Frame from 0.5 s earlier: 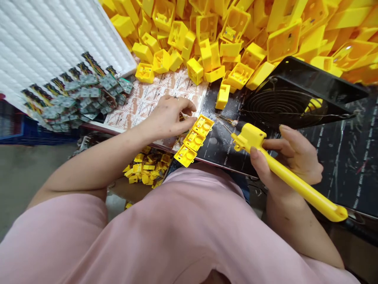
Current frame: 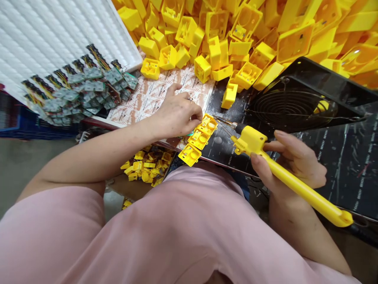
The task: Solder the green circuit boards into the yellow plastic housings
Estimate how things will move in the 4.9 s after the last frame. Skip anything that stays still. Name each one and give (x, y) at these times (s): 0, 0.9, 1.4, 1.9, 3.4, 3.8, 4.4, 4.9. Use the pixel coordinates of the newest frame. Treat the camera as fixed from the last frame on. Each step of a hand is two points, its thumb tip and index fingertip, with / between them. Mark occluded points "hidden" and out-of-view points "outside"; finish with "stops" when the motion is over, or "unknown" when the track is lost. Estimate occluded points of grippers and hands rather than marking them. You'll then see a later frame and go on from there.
yellow soldering gun: (272, 163) (256, 168) (273, 159) (291, 150) (218, 82) (234, 92) (253, 134) (280, 160)
yellow plastic housing: (229, 95) (229, 95) (231, 94) (207, 105) (206, 99) (221, 109) (218, 116) (218, 116)
wired green circuit board set: (190, 134) (187, 130) (185, 128) (185, 128) (182, 126) (186, 121) (183, 128) (182, 130)
left hand: (196, 119)/(197, 123) (199, 121)/(198, 125) (223, 103)/(227, 88) (213, 87)/(206, 83) (191, 95)/(192, 100) (206, 86)/(204, 90) (206, 103)/(208, 106) (208, 107)/(211, 110)
right hand: (249, 152)/(270, 133) (237, 159)/(247, 164) unknown

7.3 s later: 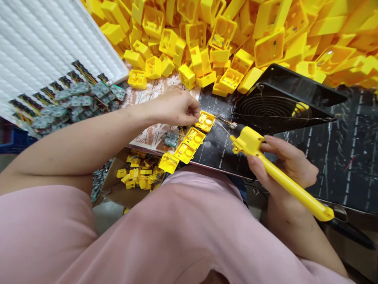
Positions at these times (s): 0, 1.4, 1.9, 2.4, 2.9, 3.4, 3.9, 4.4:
yellow soldering gun: (264, 161) (268, 159) (297, 175) (266, 174) (268, 167) (223, 137) (221, 128) (234, 142)
yellow plastic housing: (168, 163) (168, 163) (146, 169) hidden hidden hidden hidden hidden
yellow plastic housing: hidden hidden hidden hidden (163, 115) (173, 135) (208, 139) (216, 148)
yellow plastic housing: hidden hidden hidden hidden hidden (177, 111) (177, 111) (190, 137)
yellow plastic housing: hidden hidden hidden hidden (137, 98) (160, 104) (156, 120) (153, 119)
left hand: (195, 119)/(192, 120) (193, 117)/(193, 116) (180, 154)/(191, 145) (167, 66)/(153, 47) (176, 114)/(173, 106) (164, 114)/(170, 97) (163, 113)/(163, 102) (186, 144)/(195, 126)
right hand: (245, 153)/(263, 138) (250, 151)/(277, 134) (279, 171)/(320, 161) (247, 160)/(273, 156) (247, 157)/(276, 153) (198, 145)/(200, 136) (199, 143)/(202, 129) (213, 157)/(217, 144)

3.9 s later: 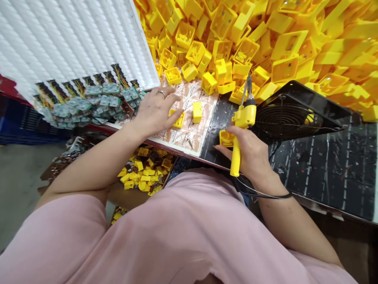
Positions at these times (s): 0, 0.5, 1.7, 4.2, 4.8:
yellow soldering gun: (240, 130) (249, 144) (241, 140) (240, 136) (238, 135)
yellow plastic housing: (227, 139) (233, 148) (228, 147) (231, 145) (229, 143)
yellow plastic housing: (197, 112) (205, 138) (214, 143) (221, 140) (219, 139)
yellow plastic housing: (176, 118) (174, 118) (179, 120) (197, 136) (197, 136)
white foam tray of circuit boards: (74, 43) (74, 43) (74, 43) outside (85, 32)
left hand: (184, 113)/(183, 103) (202, 143)/(210, 128) (190, 131)/(188, 109) unknown
right hand: (216, 143)/(221, 130) (227, 158)/(234, 145) (218, 153)/(221, 139) (223, 143)/(225, 132) (220, 143)/(223, 129)

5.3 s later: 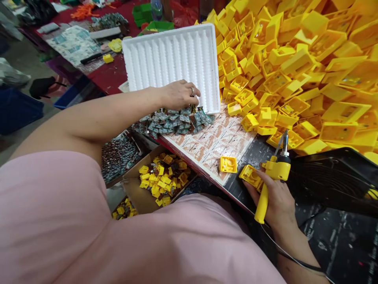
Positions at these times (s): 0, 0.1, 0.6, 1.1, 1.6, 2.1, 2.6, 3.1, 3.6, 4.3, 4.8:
yellow soldering gun: (270, 179) (269, 178) (265, 171) (266, 168) (267, 172) (287, 188) (336, 241) (304, 243) (283, 237) (289, 236) (305, 244)
yellow plastic housing: (260, 184) (259, 183) hidden hidden hidden hidden (293, 204) stops
yellow plastic housing: (249, 175) (249, 174) (249, 172) (254, 177) (260, 182) (267, 189) (272, 187) stops
yellow plastic housing: (228, 164) (228, 164) (228, 164) (246, 171) (246, 174) (240, 177) stops
wired green circuit board set: hidden (190, 111) (199, 75) (222, 157) (222, 154) (218, 156) (221, 158) (228, 147) hidden hidden (224, 160)
left hand: (187, 103)/(191, 106) (188, 104)/(191, 106) (212, 79)/(198, 77) (221, 141)/(231, 145) (221, 159)/(215, 156) (220, 161)/(221, 155) (224, 159)/(222, 162) (234, 164)/(229, 166) (233, 164)/(230, 165) (234, 164)/(230, 165) (233, 167)/(230, 169)
right hand: (249, 180)/(255, 168) (248, 179)/(254, 168) (235, 179)/(243, 166) (248, 176)/(250, 164) (246, 181)/(249, 167) (251, 188)/(259, 178) (318, 236)/(363, 210) (281, 224)/(307, 221) (261, 216)/(279, 230) (267, 215)/(282, 228) (278, 223)/(296, 227)

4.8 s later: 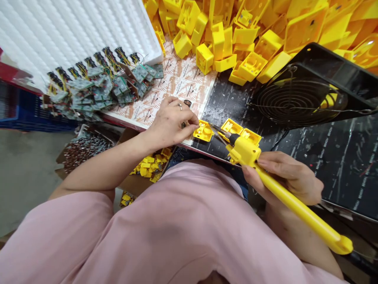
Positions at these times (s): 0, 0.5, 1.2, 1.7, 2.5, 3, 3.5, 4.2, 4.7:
yellow soldering gun: (262, 174) (254, 174) (283, 167) (284, 167) (284, 167) (258, 115) (218, 100) (225, 112) (231, 124)
yellow plastic housing: (232, 129) (232, 129) (232, 129) (232, 129) (232, 129) (231, 122) (205, 117) (205, 121) (206, 121)
wired green circuit board set: (186, 120) hidden hidden hidden hidden (178, 119) (183, 127) (177, 123) (180, 139)
left hand: (196, 123)/(195, 127) (193, 131)/(189, 134) (194, 129)/(188, 132) (195, 129)/(190, 132) (195, 128)/(187, 131) (176, 99)/(180, 103) (177, 115)/(175, 116) (174, 103)/(181, 105) (194, 116)/(196, 120)
right hand: (241, 163)/(254, 161) (233, 167)/(247, 172) (251, 171)/(274, 148) unknown

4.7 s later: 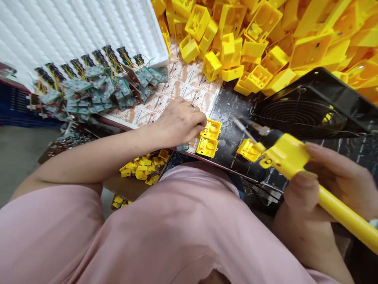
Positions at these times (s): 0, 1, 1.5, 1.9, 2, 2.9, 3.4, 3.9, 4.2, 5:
yellow soldering gun: (238, 136) (257, 173) (271, 171) (271, 168) (271, 167) (281, 171) (284, 163) (258, 145) (247, 134) (252, 137)
yellow plastic housing: (250, 150) (250, 150) hidden hidden hidden hidden (254, 150) (240, 148) (229, 142) (231, 143)
wired green circuit board set: (182, 146) (181, 147) (183, 142) (182, 141) (182, 141) (182, 139) (185, 137) hidden hidden hidden
yellow plastic housing: (211, 66) (211, 66) (211, 66) (211, 66) (211, 66) (211, 66) (211, 66) (211, 66) (216, 66) (212, 142)
left hand: (199, 124)/(200, 127) (199, 128)/(194, 129) (198, 127)/(198, 128) (198, 119)/(199, 120) (199, 120)/(199, 122) (201, 119)/(201, 123) (204, 112)/(202, 115) unknown

